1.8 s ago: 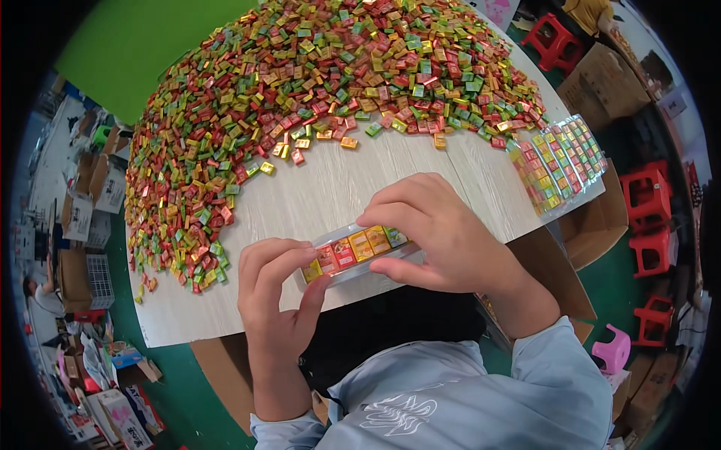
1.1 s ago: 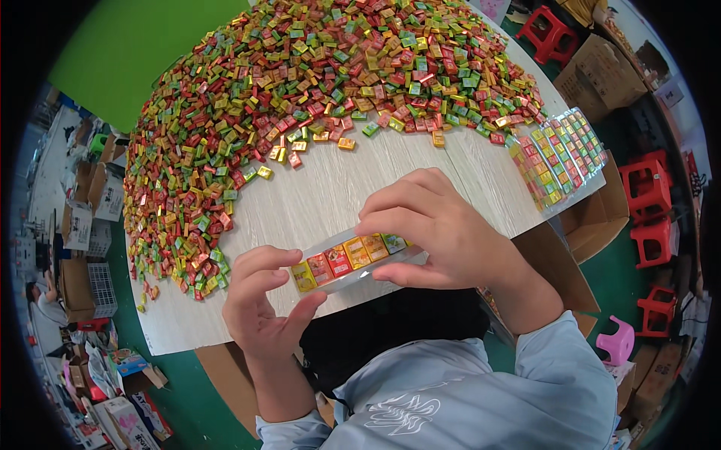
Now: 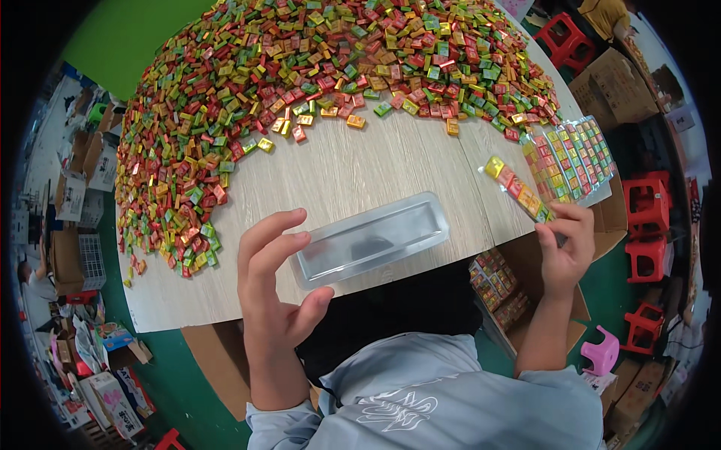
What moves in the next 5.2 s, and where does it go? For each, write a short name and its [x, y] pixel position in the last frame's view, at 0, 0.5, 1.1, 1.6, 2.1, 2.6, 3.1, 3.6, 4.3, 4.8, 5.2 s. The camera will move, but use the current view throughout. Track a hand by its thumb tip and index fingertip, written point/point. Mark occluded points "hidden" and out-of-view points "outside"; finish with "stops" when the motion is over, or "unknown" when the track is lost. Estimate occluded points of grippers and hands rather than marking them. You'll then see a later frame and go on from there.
clear plastic tray filled with candies: [519, 190] [509, 185] [523, 180] stops
left hand: [339, 283]/[302, 232] [317, 285]/[294, 231] [257, 203]/[250, 180] [379, 153]/[373, 124] [388, 152]/[391, 130] [349, 179]/[361, 153] [339, 189]/[339, 174] [340, 179]/[330, 147] [341, 183]/[336, 154] [348, 175]/[340, 158] [349, 162]/[339, 136]
right hand: [527, 229]/[543, 229] [512, 210]/[524, 207] [522, 188]/[526, 180] [436, 145]/[425, 118] [432, 150]/[421, 121] [433, 147]/[425, 125] [419, 170]/[402, 151] [398, 169]/[391, 130] [365, 170]/[354, 155] [430, 129]/[425, 109] [432, 129]/[428, 106]

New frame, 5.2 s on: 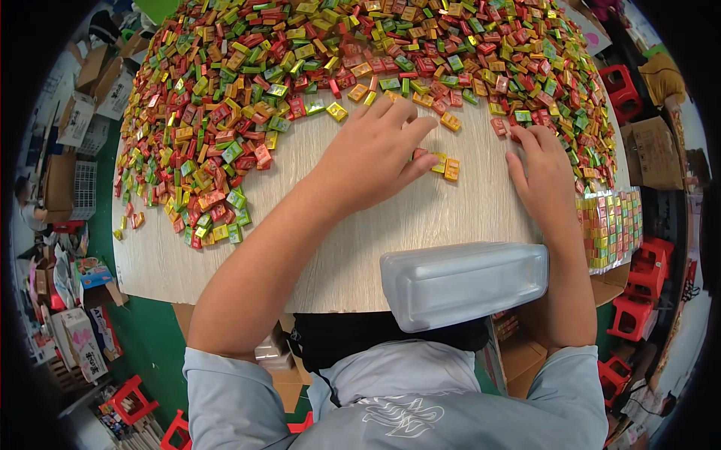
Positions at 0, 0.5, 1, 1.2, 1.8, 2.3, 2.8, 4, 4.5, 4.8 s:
row of colorful wrapped candies: [438, 163] [438, 163] [438, 163] [438, 163] [432, 160] [422, 160] [425, 163] stops
left hand: [431, 162]/[427, 129] [457, 174]/[452, 120] [404, 146]/[387, 126] [377, 144]/[365, 132] [386, 177]/[396, 138] [396, 179]/[403, 143] [406, 178]/[405, 151] [404, 183]/[414, 153] [412, 182]/[417, 154] [410, 182]/[414, 156]
right hand: [514, 154]/[517, 130] [506, 153]/[495, 122] [500, 183]/[490, 151] [492, 209]/[479, 175] [477, 196]/[463, 170] [463, 187]/[455, 143] [442, 181]/[439, 153] [440, 180]/[435, 151] [440, 184]/[435, 152] [452, 185]/[444, 156]

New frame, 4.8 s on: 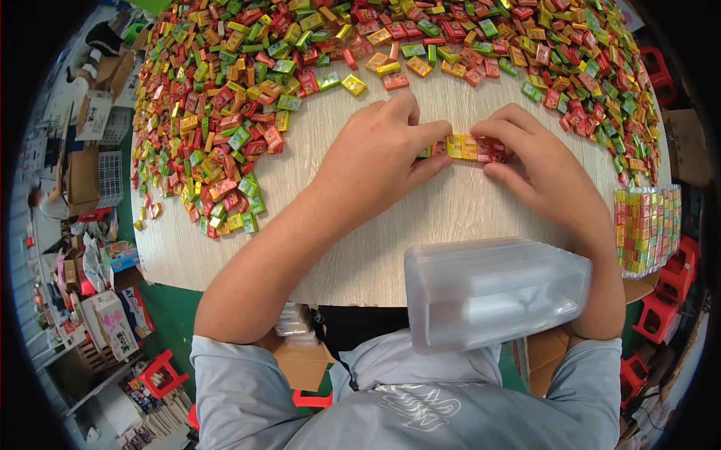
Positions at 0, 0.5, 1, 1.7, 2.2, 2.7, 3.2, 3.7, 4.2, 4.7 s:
row of colorful wrapped candies: [455, 146] [454, 146] [454, 147] [469, 138] [509, 278] [495, 272] [500, 271] [504, 283] [505, 281] [485, 287]
left hand: [441, 163]/[444, 133] [440, 162]/[443, 135] [441, 164]/[436, 143] [444, 164]/[449, 128] [470, 293]/[502, 268] [446, 300]/[457, 282] [439, 324]/[426, 312] [426, 310]/[412, 264] [425, 307]/[418, 267] [418, 311]/[395, 265]
right hand: [487, 168]/[479, 134] [478, 166]/[475, 135] [478, 164]/[475, 134] [505, 164]/[505, 119] [535, 305]/[553, 265] [524, 296]/[537, 263] [526, 297]/[550, 268] [530, 309]/[562, 250] [529, 305]/[558, 246] [510, 318]/[537, 279]

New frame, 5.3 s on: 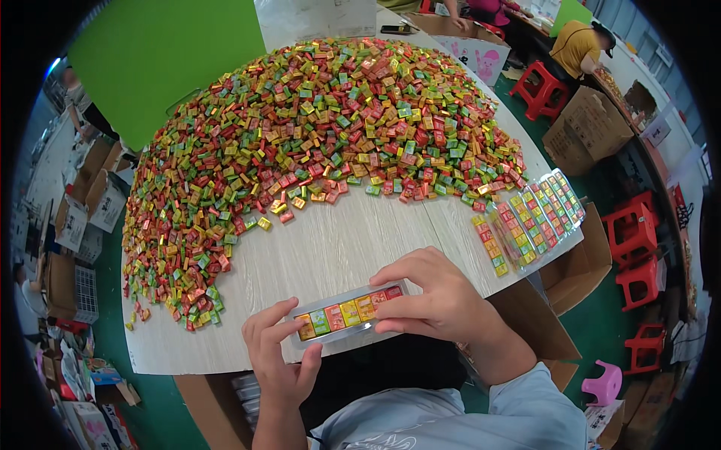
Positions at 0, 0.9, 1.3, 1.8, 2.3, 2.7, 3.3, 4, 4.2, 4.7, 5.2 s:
clear plastic tray: [349, 313] [354, 312] [354, 316] [376, 329] [507, 245] [492, 244] [497, 240] stops
row of colorful wrapped candies: [349, 313] [359, 312] [361, 314] [384, 328] [508, 246] [493, 245] [499, 241] [493, 241] [491, 241] [485, 240] [485, 240]
left hand: [319, 340]/[297, 322] [322, 338]/[309, 330] [331, 339]/[314, 325] [344, 353]/[311, 320] [317, 347]/[290, 302] [323, 351]/[290, 299] [331, 350]/[294, 295] [288, 249]/[272, 228] [303, 235]/[289, 219] [295, 244]/[286, 219] [305, 250]/[297, 238]
right hand: [378, 334]/[380, 312] [385, 339]/[400, 314] [387, 338]/[405, 313] [408, 357]/[432, 330] [519, 272]/[528, 274] [494, 265]/[505, 263] [500, 258]/[509, 260] [434, 214]/[429, 203] [350, 216]/[344, 203] [338, 203]/[329, 195] [343, 224]/[332, 218]

